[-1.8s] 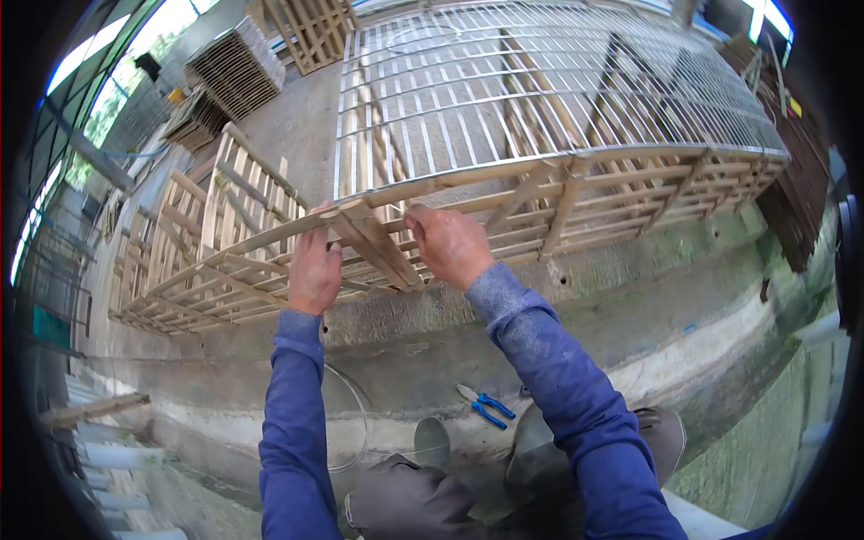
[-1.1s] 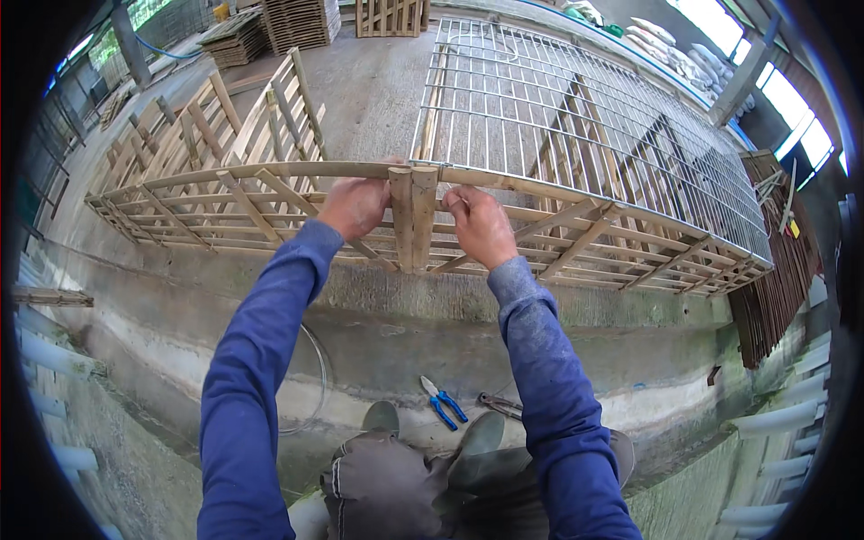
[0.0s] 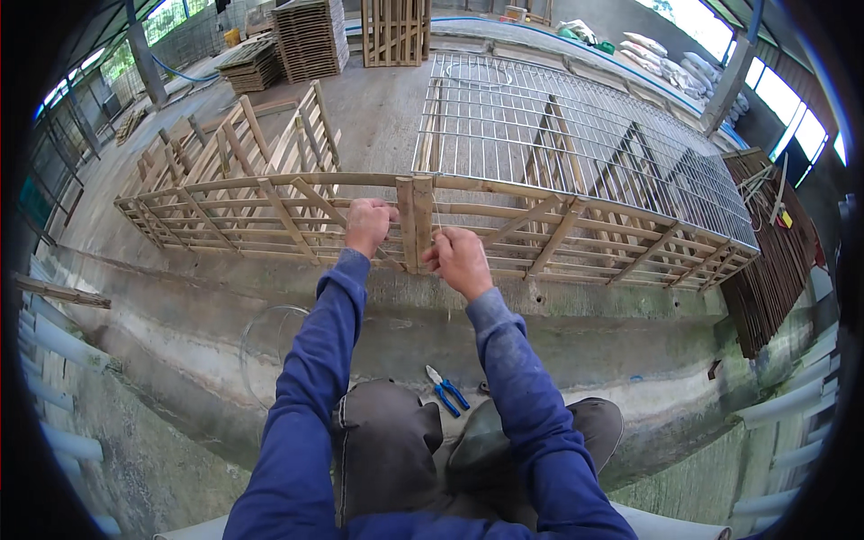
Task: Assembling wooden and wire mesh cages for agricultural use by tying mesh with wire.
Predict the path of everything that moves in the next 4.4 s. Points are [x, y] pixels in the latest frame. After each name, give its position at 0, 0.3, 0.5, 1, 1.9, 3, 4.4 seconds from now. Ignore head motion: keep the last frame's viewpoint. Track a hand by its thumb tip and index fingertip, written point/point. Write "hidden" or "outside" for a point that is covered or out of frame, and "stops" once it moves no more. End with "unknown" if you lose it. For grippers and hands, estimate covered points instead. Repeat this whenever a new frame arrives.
piece of thin tie wire: [437, 219] [416, 237] [423, 230] [421, 217] [433, 213] [424, 213] [409, 224]
left hand: [393, 210]/[394, 216] [405, 230]/[406, 237] [415, 222]/[418, 226] [437, 219]/[444, 219] [411, 204]/[418, 210] [404, 208]/[408, 209] [403, 178]/[417, 169]
right hand: [440, 234]/[431, 246] [433, 214]/[430, 226] [428, 233]/[427, 232] [425, 203]/[428, 203] [465, 225]/[470, 226] [458, 195]/[449, 196] [437, 212]/[430, 200]

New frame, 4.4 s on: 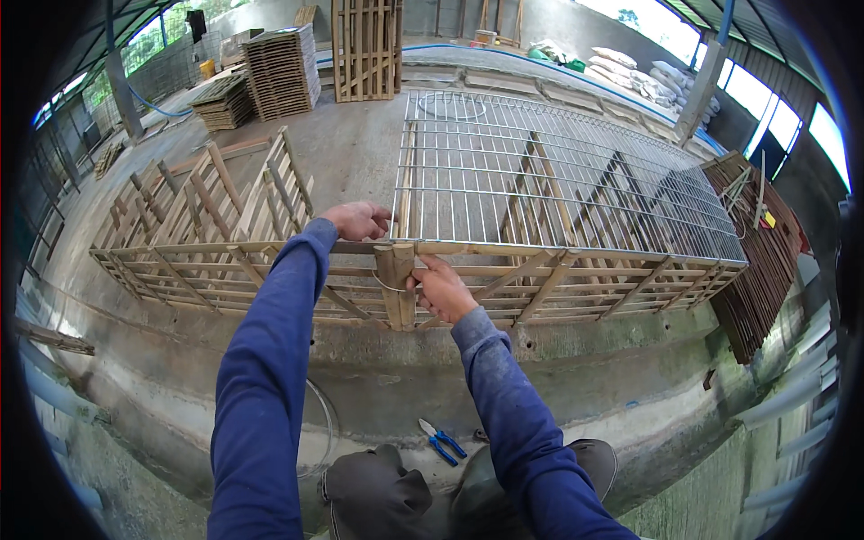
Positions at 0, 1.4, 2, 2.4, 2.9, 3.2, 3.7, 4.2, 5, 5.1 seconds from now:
piece of thin tie wire: [390, 285] [398, 273] [395, 268] [398, 271] [379, 270] [406, 269] stops
left hand: [381, 235]/[394, 222] [373, 243]/[377, 247] [363, 252]/[368, 252] [364, 233]/[371, 221] [369, 258]/[370, 263] [370, 258]/[372, 256] [369, 255]/[375, 257] [372, 255]/[380, 258] stops
right hand: [420, 273]/[411, 258] [412, 262]/[413, 254] [354, 261]/[342, 264] [370, 269]/[363, 282] [373, 271]/[367, 287] [436, 264]/[444, 259] [429, 266]/[428, 256] [428, 260]/[425, 262] [423, 265]/[411, 271] [428, 269]/[416, 275]

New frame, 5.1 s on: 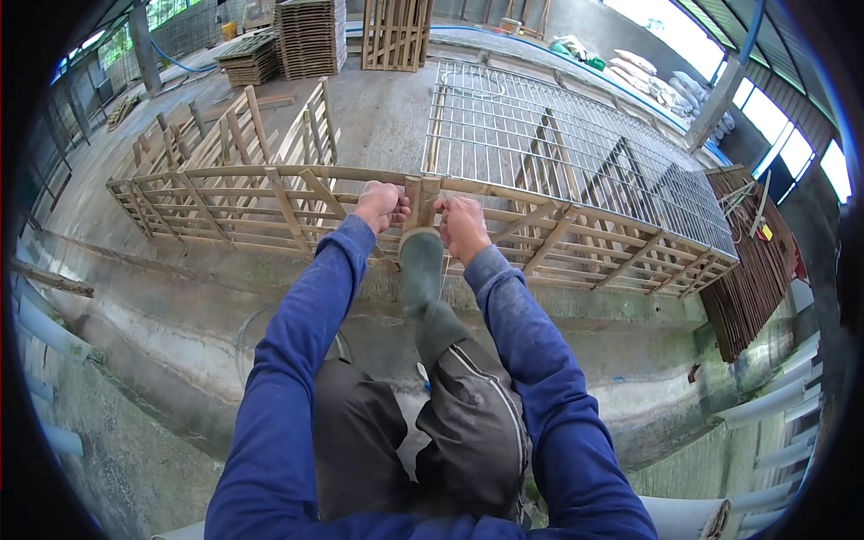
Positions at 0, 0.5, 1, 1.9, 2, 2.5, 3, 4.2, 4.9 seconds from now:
blue-handled pliers: [425, 381] [425, 381] [425, 381] [425, 381] [425, 381] [425, 381] [425, 381] [435, 255] [444, 247]
piece of thin tie wire: [423, 202] [421, 206] [424, 198] [426, 212] [421, 213] [404, 229] [411, 202] [413, 208] [414, 209]
left hand: [396, 192]/[404, 198] [400, 194]/[405, 200] [399, 191]/[406, 198] [409, 194]/[418, 201] [404, 193]/[413, 201] [408, 207]/[411, 212] [400, 196]/[400, 206] [404, 208]/[403, 211] [404, 215]/[408, 216]
right hand: [448, 203]/[436, 208] [446, 216]/[434, 222] [451, 214]/[438, 221] [414, 226]/[410, 234] [406, 231]/[401, 240] [415, 274]/[413, 274] [450, 403]/[456, 383] [436, 275]/[428, 265] [448, 267]/[446, 264]

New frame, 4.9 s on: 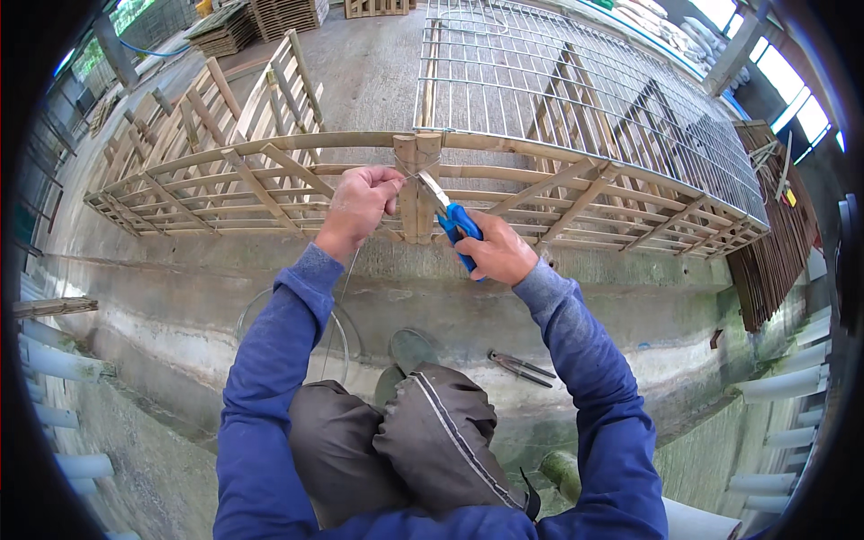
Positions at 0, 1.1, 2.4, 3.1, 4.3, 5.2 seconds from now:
blue-handled pliers: [454, 223] [445, 206] [452, 290] [441, 259] [438, 234] [437, 234]
piece of thin tie wire: [412, 173] [409, 166] [422, 170] [422, 170] [428, 163] [427, 161]
left hand: [400, 181]/[405, 181] [400, 184]/[405, 186] [388, 282]/[392, 283] [400, 180]/[391, 147] [416, 173]/[395, 144] [417, 178]/[395, 144]
right hand: [460, 245]/[457, 239] [453, 227]/[449, 221] [451, 297]/[447, 298] [446, 263]/[442, 270] [428, 246]/[434, 224] [425, 246]/[438, 215]

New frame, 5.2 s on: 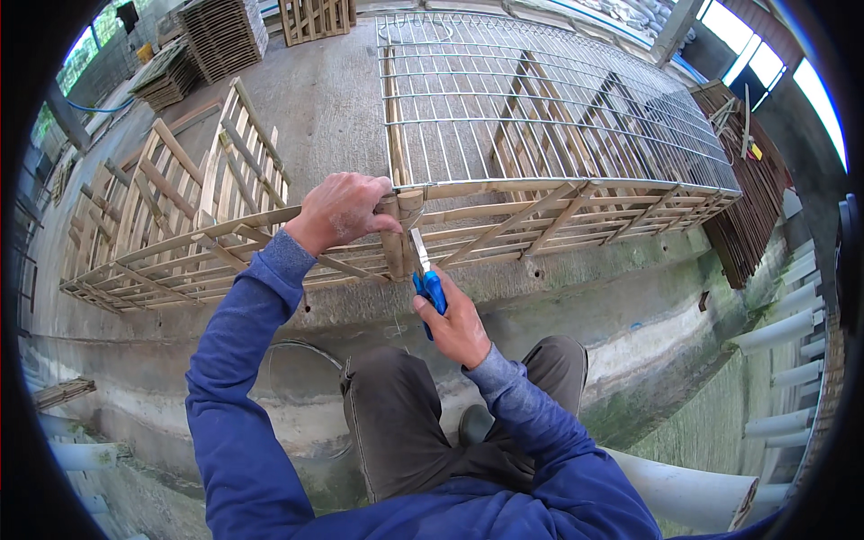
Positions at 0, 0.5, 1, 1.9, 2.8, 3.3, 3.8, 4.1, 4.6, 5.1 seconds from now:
blue-handled pliers: [428, 281] [461, 278] [441, 222] [436, 224] [434, 223] [436, 226] [447, 289] [448, 273] [447, 267] [443, 267]
right hand: [422, 301]/[428, 265] [442, 289]/[453, 260] [422, 222]/[436, 204] [414, 224]/[430, 207] [417, 226]/[427, 208] [421, 235]/[429, 214] [443, 299]/[432, 292] [448, 296]/[438, 287] [449, 287]/[445, 265] [446, 287]/[442, 258]

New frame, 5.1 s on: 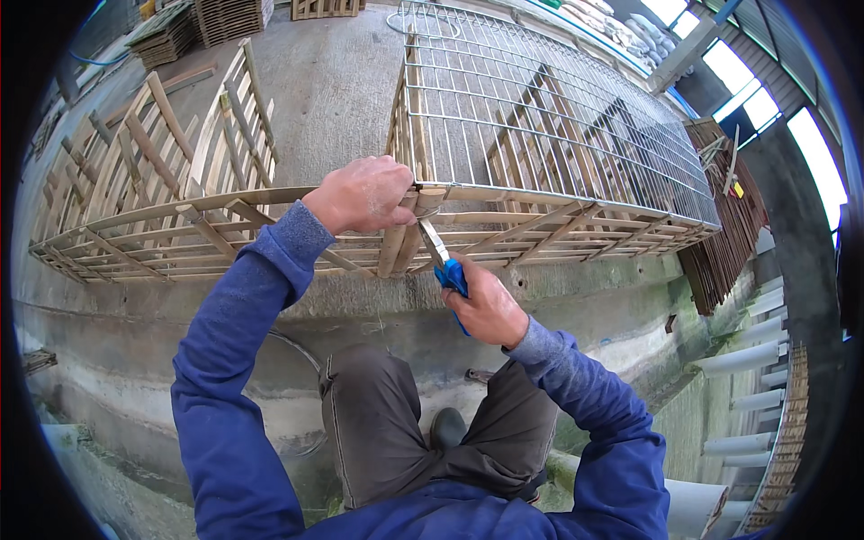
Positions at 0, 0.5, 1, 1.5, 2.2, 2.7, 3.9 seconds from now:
blue-handled pliers: [447, 270] [437, 272] [421, 281] [438, 280] [440, 275] [426, 288] [434, 277]
left hand: [412, 223]/[390, 194] [410, 223]/[390, 193] [405, 221]/[382, 193] [421, 252]/[424, 258] [436, 235]/[444, 256] [438, 230]/[436, 258] [437, 222]/[438, 246]
right hand: [448, 291]/[446, 260] [432, 294]/[437, 284] [415, 283]/[400, 290] [430, 285]/[426, 298] [434, 276]/[420, 284] [432, 283]/[419, 272] [446, 317]/[414, 314]

